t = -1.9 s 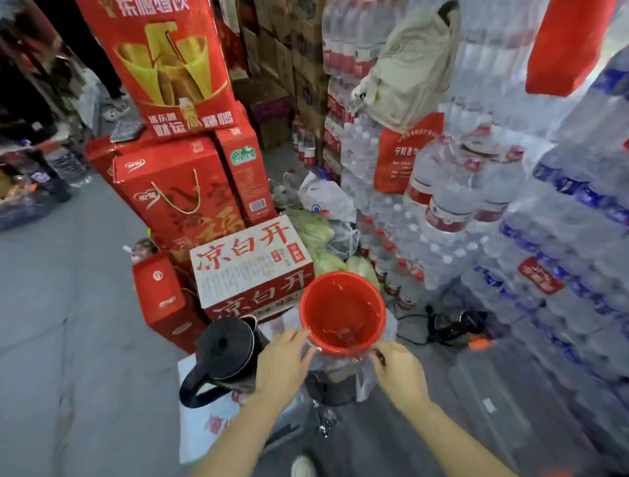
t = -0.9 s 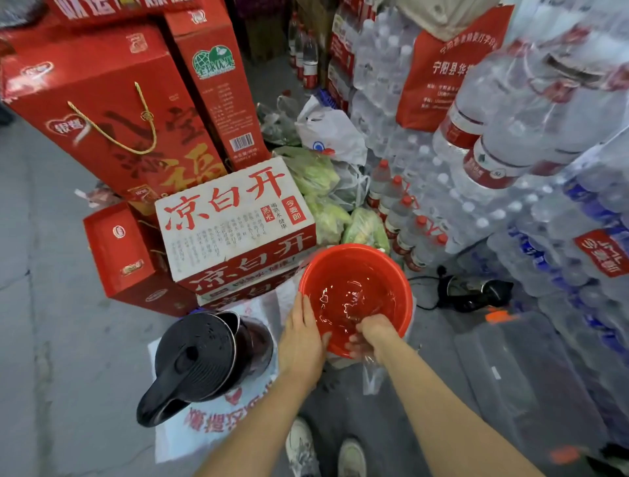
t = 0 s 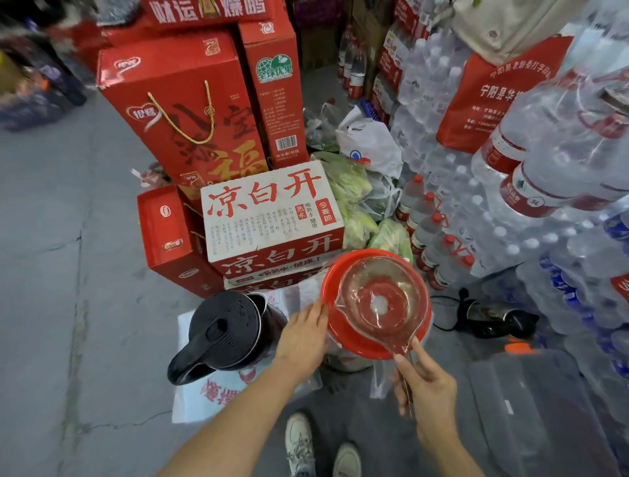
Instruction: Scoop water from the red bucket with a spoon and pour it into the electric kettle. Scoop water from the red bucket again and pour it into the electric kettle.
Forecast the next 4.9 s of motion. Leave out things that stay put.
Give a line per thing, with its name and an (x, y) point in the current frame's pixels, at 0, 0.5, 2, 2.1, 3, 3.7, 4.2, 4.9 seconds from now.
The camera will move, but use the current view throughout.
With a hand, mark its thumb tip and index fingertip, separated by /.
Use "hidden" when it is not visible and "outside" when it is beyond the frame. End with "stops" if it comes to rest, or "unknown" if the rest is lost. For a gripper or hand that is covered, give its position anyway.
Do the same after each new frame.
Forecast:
black and dark red electric kettle: (234, 332) (244, 334) (221, 347) (220, 347) (220, 350) (233, 339) stops
clear plastic water scoop: (383, 302) (361, 310) (259, 318) (255, 317) (209, 311) (366, 310) (367, 304) (330, 307)
left hand: (327, 335)/(327, 296) (259, 342)/(245, 293) (159, 362)/(124, 324) (158, 361)/(124, 323) (155, 358)/(121, 325) (149, 358)/(121, 332) (156, 354)/(129, 327) (157, 352)/(123, 327)
right hand: (396, 357)/(410, 330) (383, 372)/(400, 335) (285, 374)/(300, 334) (282, 373)/(297, 333) (291, 382)/(254, 340) (410, 335)/(395, 289) (388, 335)/(403, 307) (364, 367)/(382, 319)

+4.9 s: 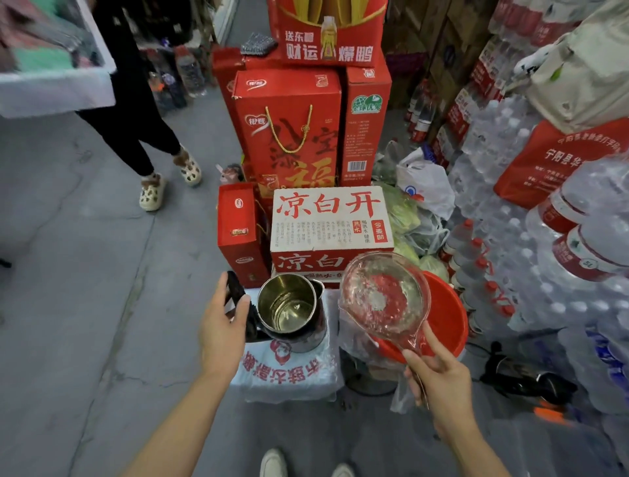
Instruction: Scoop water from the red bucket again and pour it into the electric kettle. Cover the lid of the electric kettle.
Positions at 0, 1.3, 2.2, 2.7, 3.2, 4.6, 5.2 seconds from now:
black and dark red electric kettle: (291, 313) (274, 318) (275, 318) (280, 315) (286, 312) (293, 312) (451, 437)
clear plastic water scoop: (385, 298) (333, 270) (318, 260) (407, 300) (407, 323) stops
left hand: (246, 296)/(225, 271) (238, 297)/(218, 273) (239, 297)/(219, 273) (242, 310)/(211, 286) (276, 316)/(248, 288) (258, 328)/(258, 306) (392, 401)/(405, 353)
right hand: (405, 354)/(427, 320) (350, 316)/(363, 278) (342, 311)/(340, 277) (398, 345)/(432, 327) (403, 345)/(425, 338) (327, 323)/(334, 305) outside/(542, 460)

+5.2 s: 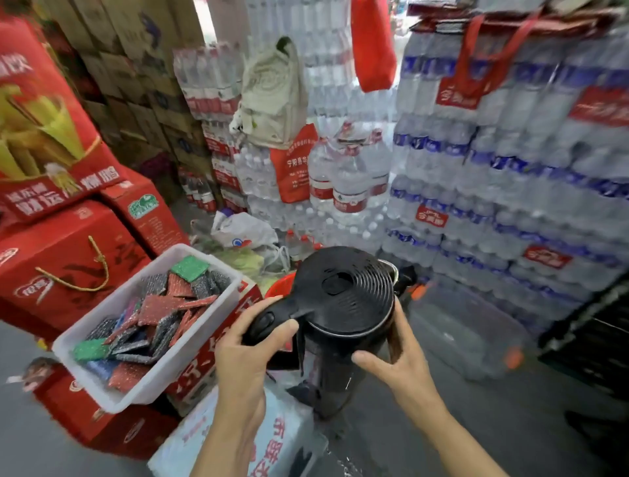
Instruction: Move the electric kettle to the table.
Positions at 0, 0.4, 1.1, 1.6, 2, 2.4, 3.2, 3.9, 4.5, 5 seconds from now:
black and dark red electric kettle: (339, 315) (539, 363) outside hidden hidden hidden hidden hidden hidden hidden
left hand: (297, 328)/(284, 301) (485, 349)/(474, 312) outside unknown
right hand: (348, 354)/(382, 287) (547, 413)/(605, 356) unknown

